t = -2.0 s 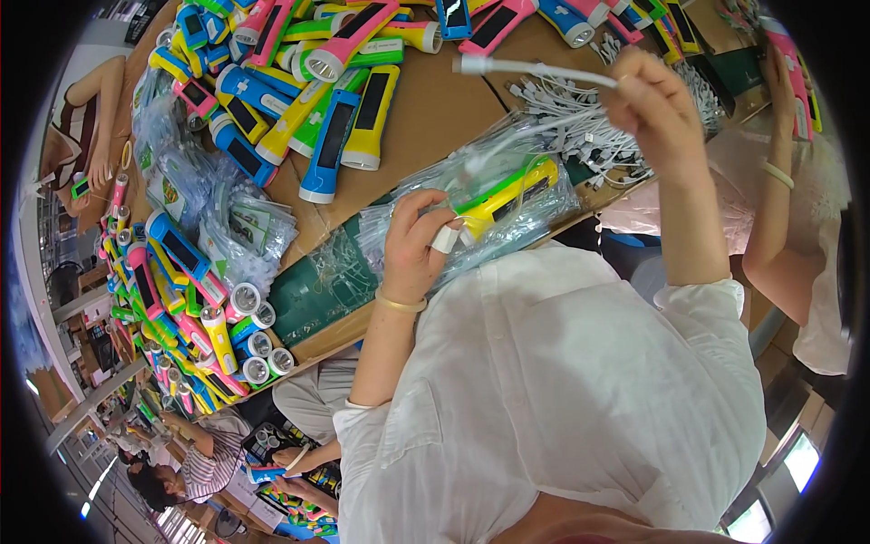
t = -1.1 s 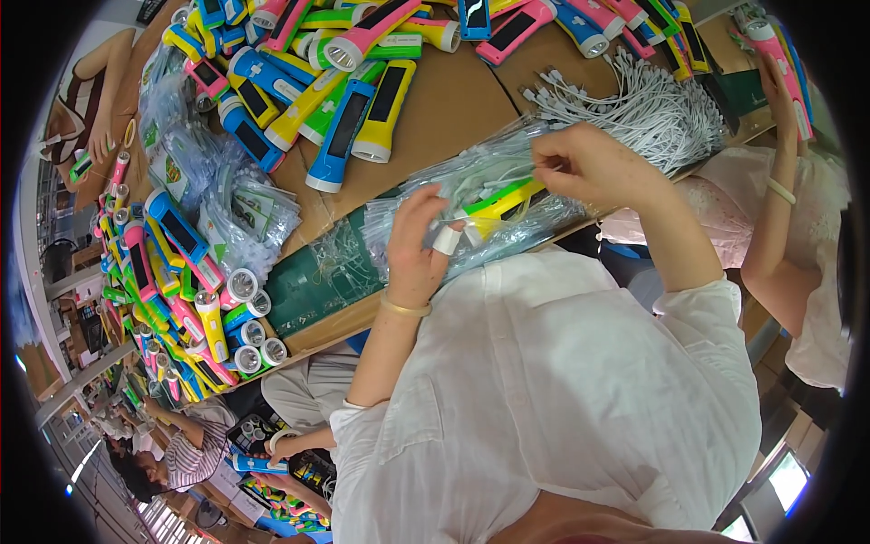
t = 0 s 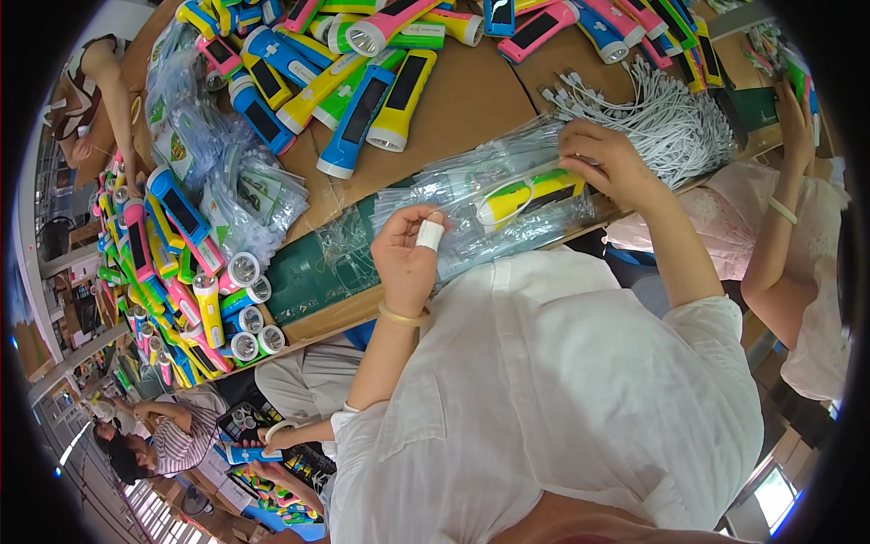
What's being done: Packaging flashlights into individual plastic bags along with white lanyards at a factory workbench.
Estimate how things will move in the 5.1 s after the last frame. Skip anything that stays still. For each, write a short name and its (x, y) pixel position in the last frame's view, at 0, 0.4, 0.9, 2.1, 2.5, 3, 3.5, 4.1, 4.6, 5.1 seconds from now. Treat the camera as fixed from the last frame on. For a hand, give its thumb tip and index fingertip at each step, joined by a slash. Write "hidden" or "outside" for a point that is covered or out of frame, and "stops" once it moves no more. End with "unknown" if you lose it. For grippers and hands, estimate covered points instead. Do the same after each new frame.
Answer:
blue and yellow flashlight: (499, 15) (499, 15) (499, 15) (499, 15) (495, 2) (535, 174) (544, 197) (542, 196) stops
white cord: hidden hidden hidden hidden hidden hidden hidden (714, 102) (626, 157) (573, 169)
clear plastic bag: hidden (526, 182) (524, 167) (504, 183) (515, 188) (519, 215) (532, 186) (530, 187) stops
left hand: (432, 215)/(432, 210) (480, 172)/(481, 147) (495, 165)/(500, 153) (454, 205)/(458, 194) (497, 227)/(512, 223) (493, 218)/(496, 210) (486, 216)/(484, 206) (485, 207)/(481, 200) (478, 210)/(475, 201) (479, 210)/(473, 200)
right hand: (565, 163)/(565, 153) outside (525, 149)/(518, 136) (529, 124)/(518, 107) outside (537, 198)/(531, 157) (588, 144)/(588, 132) (722, 118)/(718, 121) (653, 157)/(661, 162) (594, 184)/(612, 179)

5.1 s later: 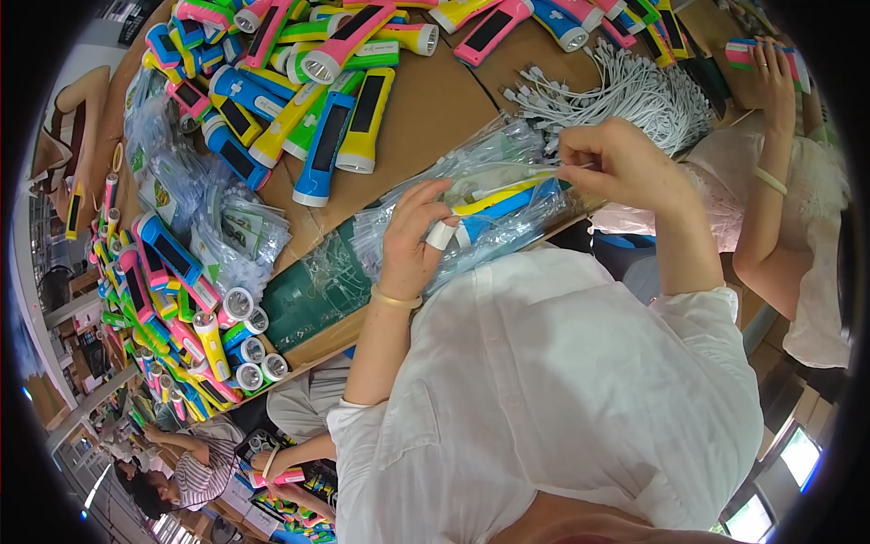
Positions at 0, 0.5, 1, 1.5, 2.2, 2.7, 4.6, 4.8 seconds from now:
blue and yellow flashlight: (504, 205) (465, 234) (498, 175) hidden hidden hidden hidden hidden
pink and blue flashlight: (492, 30) (492, 30) (492, 30) (492, 30) (492, 30) (492, 30) (489, 224) (507, 205)
white cord: (541, 167) (526, 159) (514, 152) hidden hidden hidden hidden hidden
clear plastic bag: (495, 193) (483, 231) (485, 172) hidden hidden hidden hidden hidden
clear plastic bag: hidden hidden hidden (498, 181) (476, 186) (463, 205) (481, 202) (498, 193)
left hand: (454, 220)/(446, 211) (436, 226)/(431, 217) (397, 210)/(397, 204) (459, 171)/(459, 157) (433, 193)/(434, 182) (418, 207)/(409, 194) (469, 223)/(466, 213) (456, 216)/(450, 206)
right hand: (565, 180)/(583, 171) (464, 224)/(452, 203) (550, 144)/(552, 134) outside (492, 162)/(492, 155) (455, 189)/(444, 184) (509, 213)/(492, 205) (538, 143)/(528, 125)

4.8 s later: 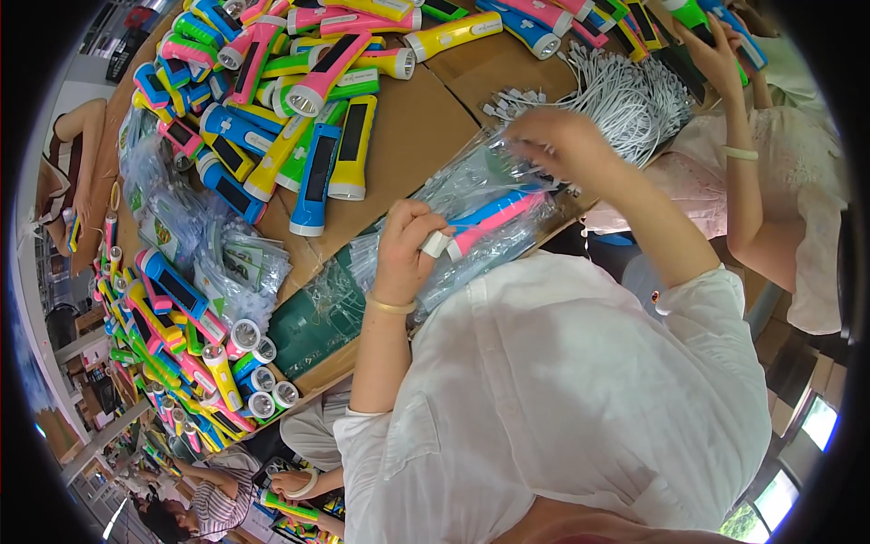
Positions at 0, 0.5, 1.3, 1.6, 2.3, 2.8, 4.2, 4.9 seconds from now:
pink and blue flashlight: (495, 219) (495, 222) (495, 222) (480, 229) (478, 223) hidden hidden hidden
white cord: hidden (575, 60) (539, 158) (502, 204) (486, 198) hidden hidden hidden
clear plastic bag: (487, 208) (487, 210) (486, 210) (474, 215) (465, 215) hidden hidden hidden
clear plastic bag: hidden hidden hidden hidden hidden (482, 198) (458, 224) (469, 209)
left hand: (448, 235)/(441, 226) (451, 237)/(445, 230) (448, 239)/(441, 231) (434, 234)/(419, 228) (397, 241)/(395, 236) (433, 190)/(424, 177) (404, 234)/(397, 222) (414, 243)/(413, 232)
right hand: (521, 154)/(510, 138) (576, 49)/(566, 40) (556, 156)/(564, 164) (526, 213)/(539, 206) (504, 191)/(503, 180) outside (440, 210)/(425, 211) (471, 128)/(460, 117)

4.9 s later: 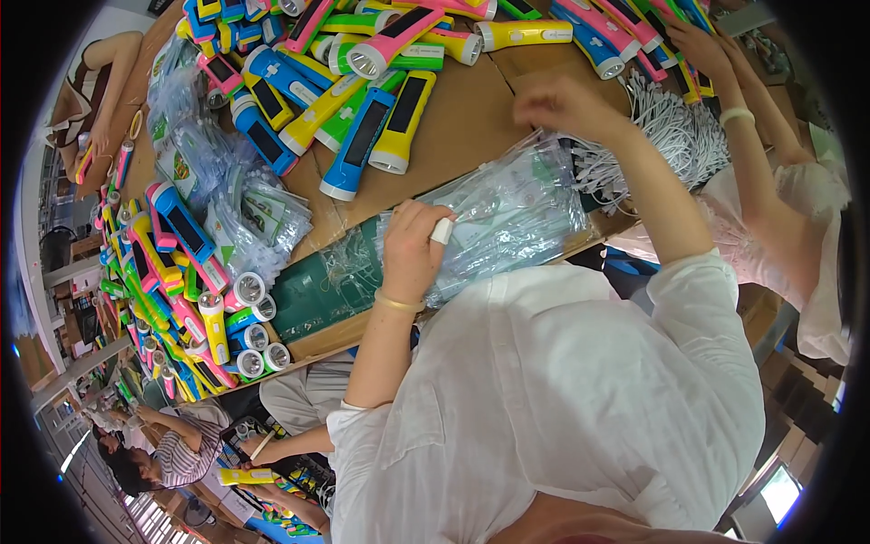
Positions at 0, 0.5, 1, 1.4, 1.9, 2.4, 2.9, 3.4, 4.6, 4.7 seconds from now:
pink and yellow flashlight: (523, 34) (530, 53) (503, 90) (507, 120) (497, 242) (520, 214) (519, 217) (505, 224) (494, 240) (497, 238)
white cord: hidden hidden hidden hidden hidden (622, 124) (611, 87) (530, 189) hidden hidden
clear plastic bag: (506, 207) (517, 203) (517, 209) (519, 221) (500, 213) (514, 199) (510, 203) (502, 206) (505, 242) (508, 240)
left hand: (445, 228)/(448, 217) (477, 242)/(496, 232) (479, 238)/(485, 232) (480, 239)/(484, 231) (482, 245)/(489, 240) (465, 223)/(459, 218) (470, 230)/(461, 220) (466, 237)/(457, 227) (459, 233)/(460, 222) (457, 232)/(456, 220)
right hand: (523, 128)/(515, 115) (517, 63)/(511, 32) (515, 108)/(501, 75) (506, 145)/(495, 97) (521, 228)/(506, 215) (634, 136)/(629, 123) (641, 82)/(632, 94) (547, 198)/(564, 198) (473, 239)/(469, 214) (469, 238)/(475, 218)

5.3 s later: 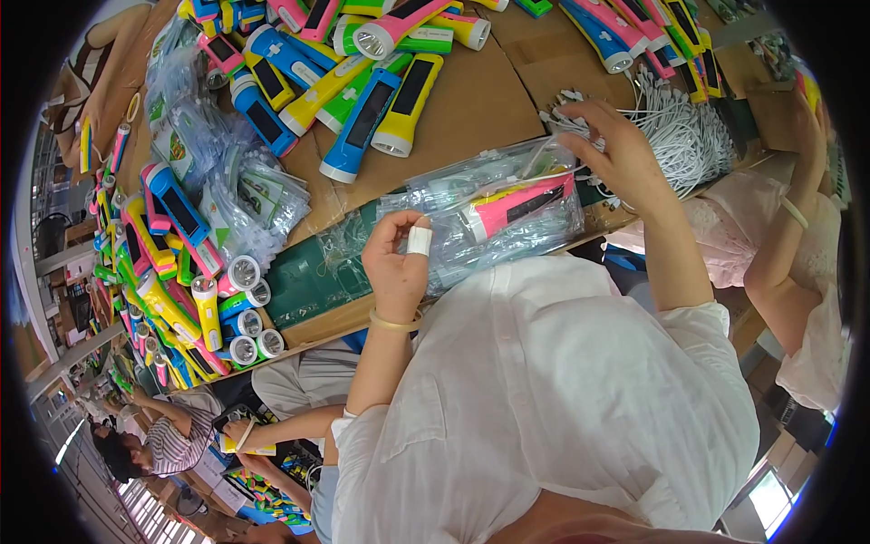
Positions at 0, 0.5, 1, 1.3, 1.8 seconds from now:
pink and yellow flashlight: (518, 205) (535, 196) stops
white cord: (544, 159) (528, 169) (548, 154) (547, 162) (526, 181)
clear plastic bag: (503, 194) (521, 186) (522, 187) (519, 186) (518, 195)
left hand: (424, 223)/(419, 219) (488, 207)/(504, 188) (491, 202)/(498, 189) (488, 206)/(501, 187) (498, 208)/(503, 193)
right hand: (565, 140)/(562, 109) (546, 157)/(536, 141) (573, 172)/(553, 143) (574, 172)/(564, 161) (537, 187)/(524, 180)

